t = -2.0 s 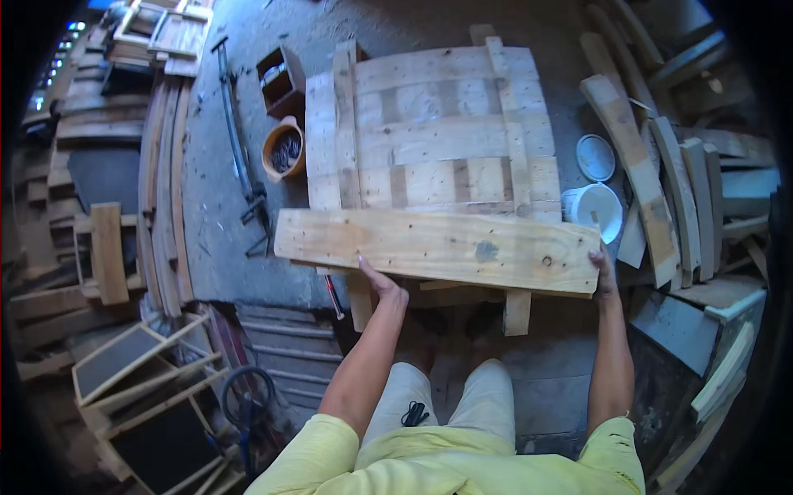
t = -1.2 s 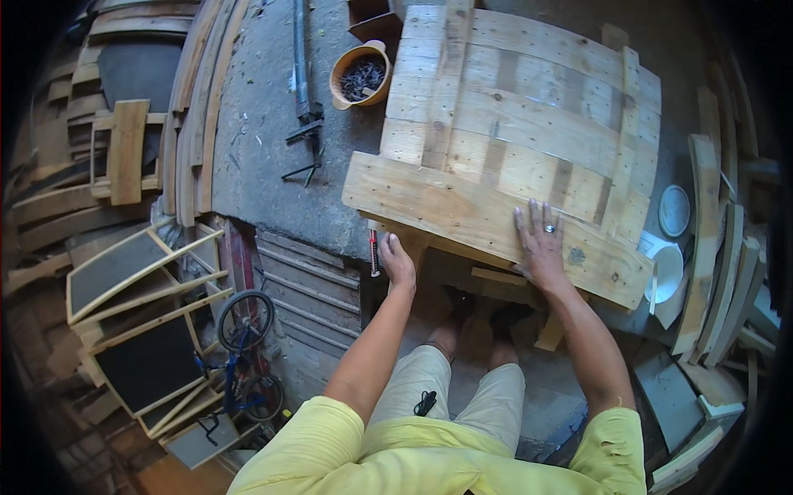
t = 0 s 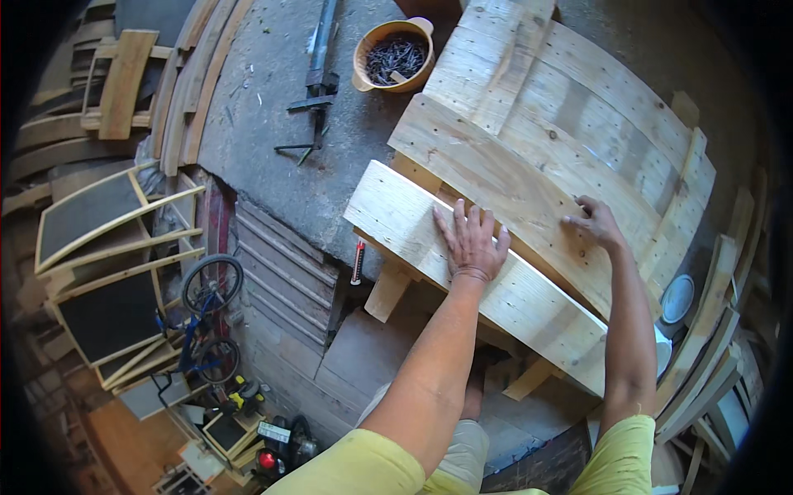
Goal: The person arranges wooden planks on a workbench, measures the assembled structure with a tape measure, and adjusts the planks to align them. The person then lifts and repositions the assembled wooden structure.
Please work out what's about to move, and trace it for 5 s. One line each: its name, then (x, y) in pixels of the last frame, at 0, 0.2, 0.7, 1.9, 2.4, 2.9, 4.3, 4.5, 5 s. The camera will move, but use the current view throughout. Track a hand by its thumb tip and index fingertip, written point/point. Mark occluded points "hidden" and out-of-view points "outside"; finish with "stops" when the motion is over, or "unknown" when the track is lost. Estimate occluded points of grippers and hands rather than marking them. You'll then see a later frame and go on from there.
wide tan plank with a dark knot: (520, 204) (548, 152) (555, 160) stops
wide pale plank with brown stripes: (489, 278) (489, 278) (489, 278) (557, 299) (626, 165) (598, 100) (586, 102) (589, 102) (580, 100)
left hand: (501, 228)/(485, 213) (501, 227)/(486, 216) (500, 228)/(484, 216) (433, 218)/(412, 194) (508, 215)/(489, 192) (509, 224)/(492, 214) (510, 222)/(493, 226) stops
right hand: (565, 217)/(576, 203) (603, 200)/(611, 188) (536, 297)/(560, 265) (531, 324)/(562, 266) (641, 242)/(656, 186) (634, 170)/(635, 115) (617, 127)/(634, 111) (620, 121)/(635, 112) (619, 116)/(629, 107)

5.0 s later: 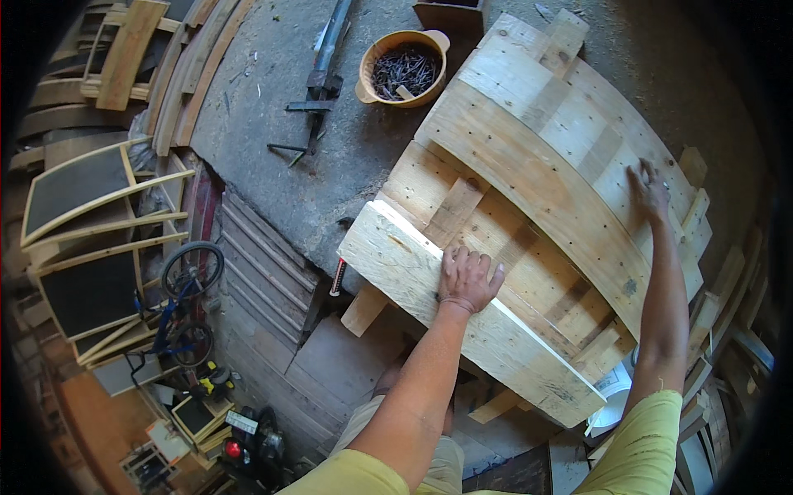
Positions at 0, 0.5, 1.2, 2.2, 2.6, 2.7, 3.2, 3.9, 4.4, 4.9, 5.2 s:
wide tan plank with a dark knot: (545, 196) (545, 196) (589, 187) (614, 186) stops
wide pale plank with brown stripes: (592, 148) (653, 152) stops
left hand: (499, 266)/(484, 265) (497, 268)/(481, 267) (491, 267)/(479, 262) (490, 264)/(477, 261) (491, 260)/(476, 258) (495, 259)/(481, 257) (487, 255)/(472, 253) (499, 256)/(478, 248) (485, 265)/(482, 237) (585, 427)/(558, 396) (511, 463)/(479, 454)
right hand: (629, 169)/(641, 159) (568, 247)/(594, 198) (587, 238)/(609, 184) (536, 336)/(572, 309) (487, 370)/(526, 337) (485, 366)/(521, 331) (503, 343)/(527, 327) (473, 488)/(480, 487) outside outside outside

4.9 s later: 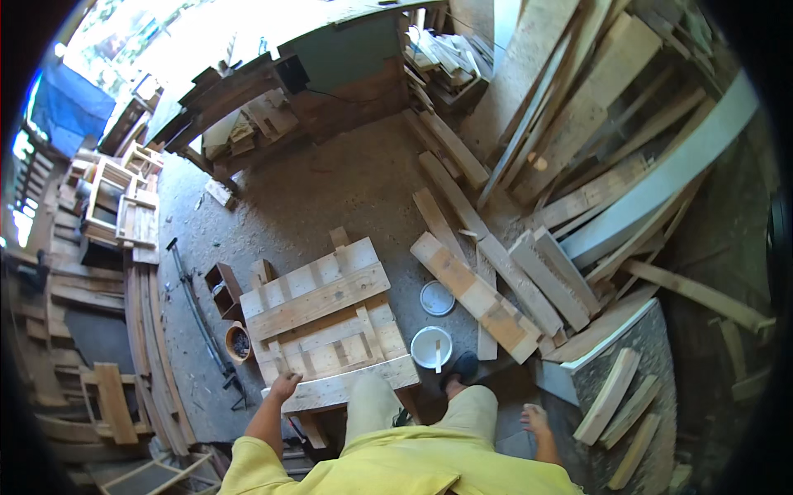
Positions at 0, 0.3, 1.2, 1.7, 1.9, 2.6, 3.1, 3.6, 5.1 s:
narrow plank with dark stripes: hidden hidden (239, 40) (239, 40) (237, 40) (254, 27) (141, 111) (69, 213) (149, 462)
left hand: (303, 377)/(299, 379) (333, 410)/(331, 419) (279, 227)/(285, 234) (245, 230)/(250, 237) (258, 258)/(265, 264) (238, 252)/(248, 262) (147, 270)/(153, 278) (163, 302)/(172, 305) (163, 461)/(171, 476)
right hand: (526, 408)/(525, 408) (556, 351)/(556, 354) (416, 122)/(424, 125) (243, 55)/(249, 55) (240, 57)/(247, 52) (254, 28)/(261, 30) (152, 72)/(157, 64) (83, 206)/(80, 202) outside

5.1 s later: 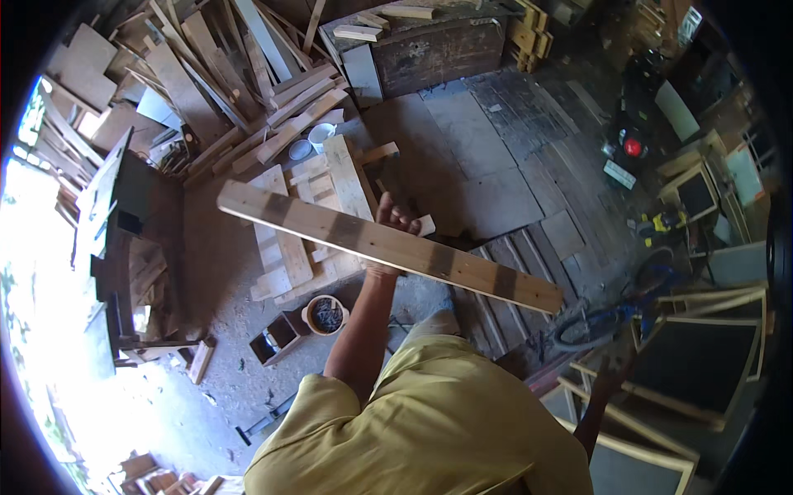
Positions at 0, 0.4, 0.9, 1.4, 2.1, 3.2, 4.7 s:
wide tan plank with a dark knot: (289, 244) (289, 244) (289, 244) (289, 244) (289, 244) (289, 244) (287, 224)
narrow plank with dark stripes: (390, 247) (378, 186) (385, 159) (331, 161) (310, 219) (304, 220) (323, 217)
left hand: (372, 214)/(392, 194) (351, 171)/(358, 150) (366, 160)/(369, 143) (366, 162)/(364, 167) (346, 221)/(350, 228) stops
right hand: (605, 358)/(627, 350) (576, 341)/(582, 341) (469, 134)/(464, 120) (383, 135)/(365, 127) (309, 191)/(295, 198) (311, 216)/(297, 220) (291, 213)/(299, 214)

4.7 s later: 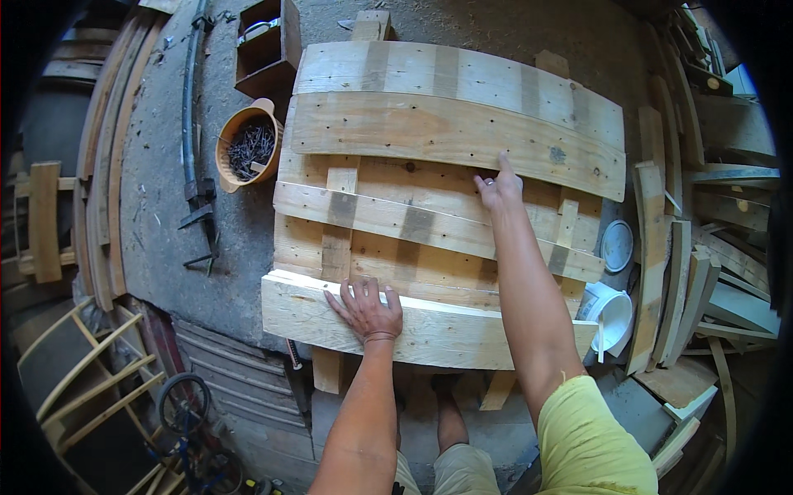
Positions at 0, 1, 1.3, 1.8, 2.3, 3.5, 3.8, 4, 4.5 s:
wide tan plank with a dark knot: (461, 131) (410, 152) (410, 152) (410, 152) (449, 156) (445, 168) (453, 162) stops
narrow plank with dark stripes: (440, 229) (430, 179) (448, 122) (440, 116) (440, 116) (440, 116) (440, 116) (446, 118) (447, 122)
right hand: (503, 154)/(496, 168) (475, 219)/(466, 167) (477, 149)/(462, 107) (492, 196)/(490, 201) (509, 171)/(502, 182) (494, 195)/(487, 197) (480, 188)/(480, 205) (454, 134)/(467, 120) (452, 131)/(471, 106)

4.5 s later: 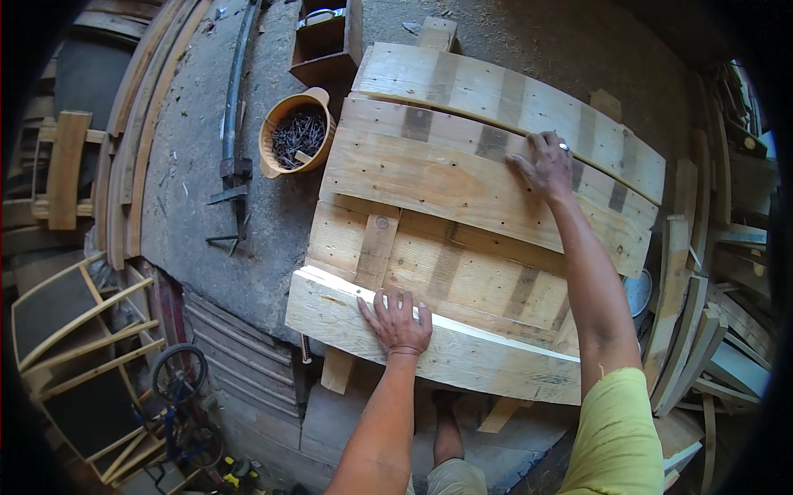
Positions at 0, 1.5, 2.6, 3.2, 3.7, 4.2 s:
wide pale plank with rough grain: (446, 351) (446, 351) (464, 338) (486, 231) stops
narrow plank with dark stripes: (506, 148) (521, 128) stops
left hand: (421, 307)/(408, 296) (418, 302)/(406, 294) (297, 280)/(278, 270) (314, 253)/(294, 232) (310, 275)/(302, 271) (296, 273)/(286, 271)
right hand: (509, 158)/(529, 137) (545, 320)/(566, 301) (596, 370)/(607, 368) (608, 335)/(622, 327) (581, 371)/(601, 370) (577, 372)/(592, 372)

